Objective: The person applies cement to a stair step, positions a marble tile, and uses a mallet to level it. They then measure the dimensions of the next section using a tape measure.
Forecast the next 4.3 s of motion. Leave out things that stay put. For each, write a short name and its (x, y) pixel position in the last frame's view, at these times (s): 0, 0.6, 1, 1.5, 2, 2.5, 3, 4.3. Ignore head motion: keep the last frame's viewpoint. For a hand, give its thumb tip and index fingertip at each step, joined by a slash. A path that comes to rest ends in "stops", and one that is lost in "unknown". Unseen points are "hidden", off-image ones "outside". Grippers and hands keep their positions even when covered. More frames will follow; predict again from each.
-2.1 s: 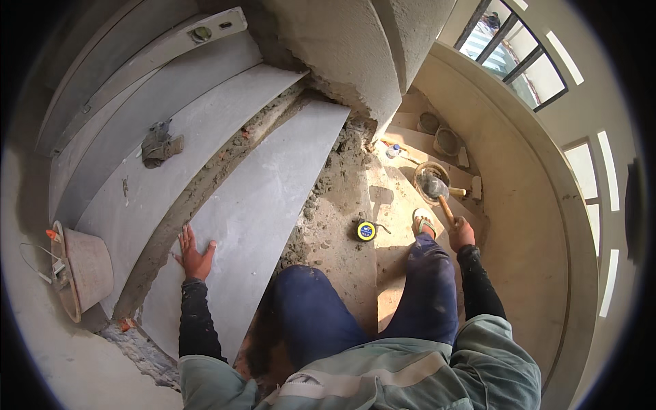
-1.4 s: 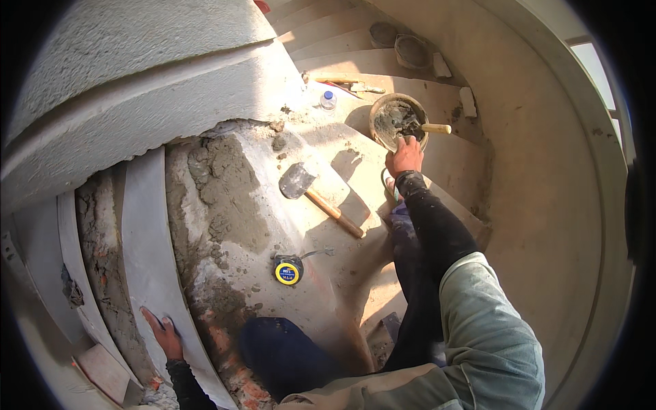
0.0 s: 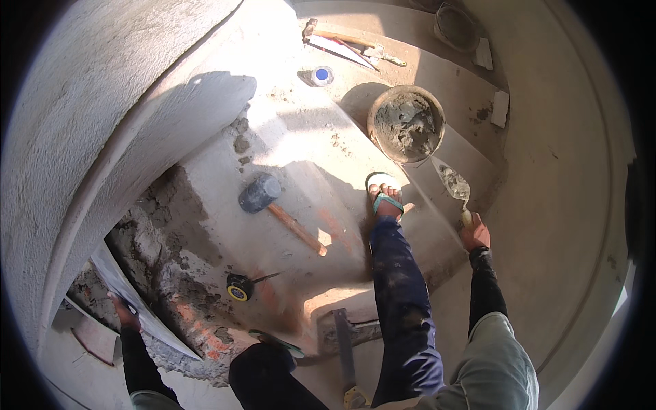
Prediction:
pointed trowel with wooden handle: (458, 193) (462, 181) (326, 206) (123, 289) (136, 304) (95, 217) (118, 277) (93, 229)
left hand: (107, 293)/(118, 288) (127, 296)/(125, 289) (134, 292)/(117, 279) (140, 285)/(117, 272) (138, 288)/(115, 273) unknown
right hand: (464, 227)/(471, 211) (463, 219)/(467, 215) (327, 278)/(338, 264) (130, 309)/(138, 308) (144, 329)/(151, 317) (122, 251)/(122, 234) (139, 304)/(144, 294) (136, 268)/(133, 251)

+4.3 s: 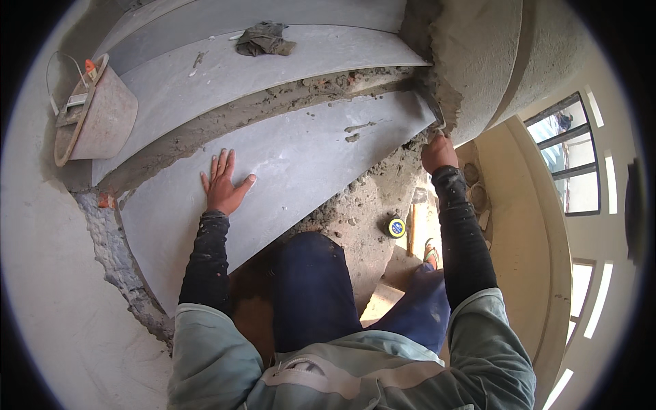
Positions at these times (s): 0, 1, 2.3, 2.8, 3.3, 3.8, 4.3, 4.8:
pointed trowel with wooden handle: (435, 115) (292, 130) (193, 160) (144, 200) (129, 212) (175, 193) (240, 171) (326, 137)
left hand: (253, 179)/(231, 151) (221, 272)/(200, 257) (190, 229)/(155, 215) (183, 223)/(146, 213) (185, 222)/(147, 213) (183, 223)/(144, 217) (202, 226)/(177, 218) (292, 296)/(279, 277)
right hand: (428, 145)/(431, 141) (315, 161)/(318, 141) (206, 174)/(202, 159) (145, 196)/(155, 200) (130, 207)/(139, 216) (183, 189)/(194, 201) (258, 166)/(266, 177) (350, 140)/(352, 150)

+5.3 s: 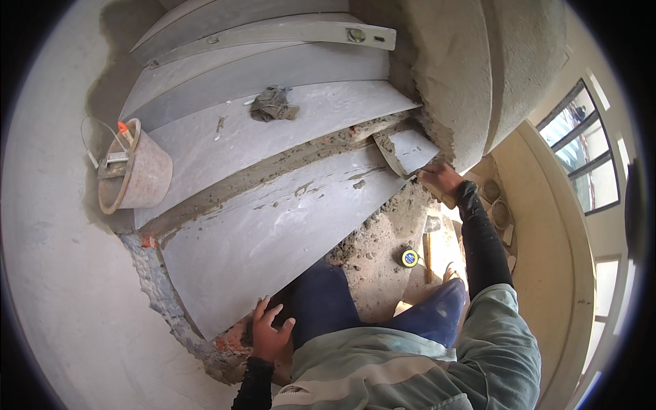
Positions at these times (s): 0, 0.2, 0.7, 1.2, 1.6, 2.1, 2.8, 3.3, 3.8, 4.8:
pointed trowel with wooden handle: (398, 164) (420, 154) (466, 228) (476, 228) hidden hidden hidden hidden hidden hidden
yellow and black tape measure: (409, 258) (409, 258) (409, 258) (409, 258) (409, 255) (396, 284) (509, 209) (445, 125) (442, 136) (218, 196)
left hand: (292, 322)/(281, 307) (292, 321)/(282, 305) (289, 341)/(278, 326) (298, 326)/(287, 310) (321, 322)/(310, 304) (394, 270)/(392, 260) (384, 179)/(387, 169) (379, 146)/(372, 145) (379, 144)/(370, 146) (189, 245)/(187, 244)
right hand: (421, 178)/(422, 179) (436, 169)/(439, 169) (469, 258)/(478, 246) (463, 234)/(469, 231) (394, 271)/(404, 249) (388, 296)/(396, 267) (506, 221)/(509, 188) (447, 138)/(453, 113) (443, 148)/(451, 128) (210, 214)/(194, 191)

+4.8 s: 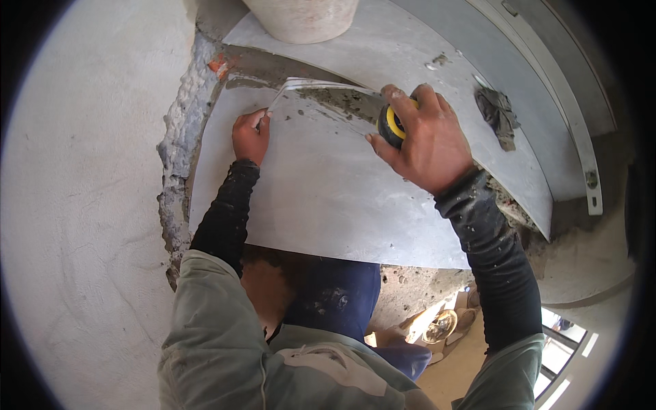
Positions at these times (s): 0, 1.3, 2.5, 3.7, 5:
yellow and black tape measure: (395, 123) (320, 58) (314, 49) (356, 321) hidden
left hand: (270, 115)/(267, 111) (242, 71)/(240, 71) (237, 73)/(224, 64) (263, 272)/(265, 268) (269, 242)/(269, 236)
right hand: (383, 137)/(394, 93) (292, 69)/(307, 39) (289, 62)/(293, 36) (340, 330)/(351, 300) (210, 232)/(210, 216)

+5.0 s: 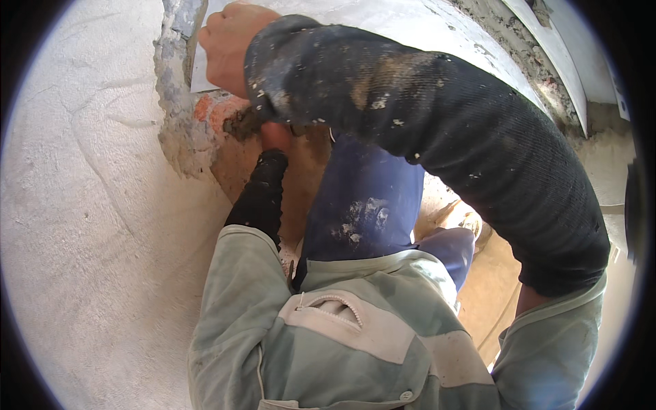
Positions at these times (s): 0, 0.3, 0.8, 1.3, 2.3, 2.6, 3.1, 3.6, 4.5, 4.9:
rubber mallet with wooden handle: hidden hidden hidden (515, 208) (462, 193) (497, 212) hidden hidden outside outside
yellow and black tape measure: hidden hidden (447, 169) (445, 199) (444, 175) stops
left hand: (287, 120)/(286, 113) (283, 120)/(280, 116) (357, 139)/(359, 135) (468, 168)/(477, 156) (353, 21)/outside (324, 7)/outside outside unknown
right hand: (219, 71)/(220, 56) (237, 76)/(235, 68) (439, 187)/(462, 115) (429, 201)/(454, 187) (451, 199)/(452, 202) (477, 225)/(471, 228) (540, 45)/(521, 44) outside outside/(402, 1) (373, 19)/(391, 22)

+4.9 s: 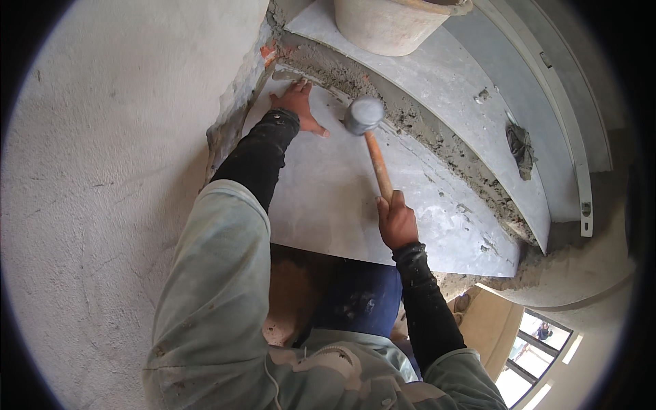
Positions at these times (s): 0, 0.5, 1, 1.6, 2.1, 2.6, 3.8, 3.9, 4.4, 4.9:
rubber mallet with wooden handle: (372, 141) (363, 120) (489, 110) (376, 95) (341, 126) (392, 168) (496, 229) (503, 224) (512, 242) (488, 211)
right hand: (384, 195)/(397, 197) (370, 180)/(382, 184) (421, 205)/(417, 194) (369, 159)/(379, 164) (359, 183)/(372, 187) (382, 235)/(390, 236) (451, 262)/(453, 269) (451, 256)/(452, 263) (446, 264)/(446, 269) (429, 251)/(430, 255)

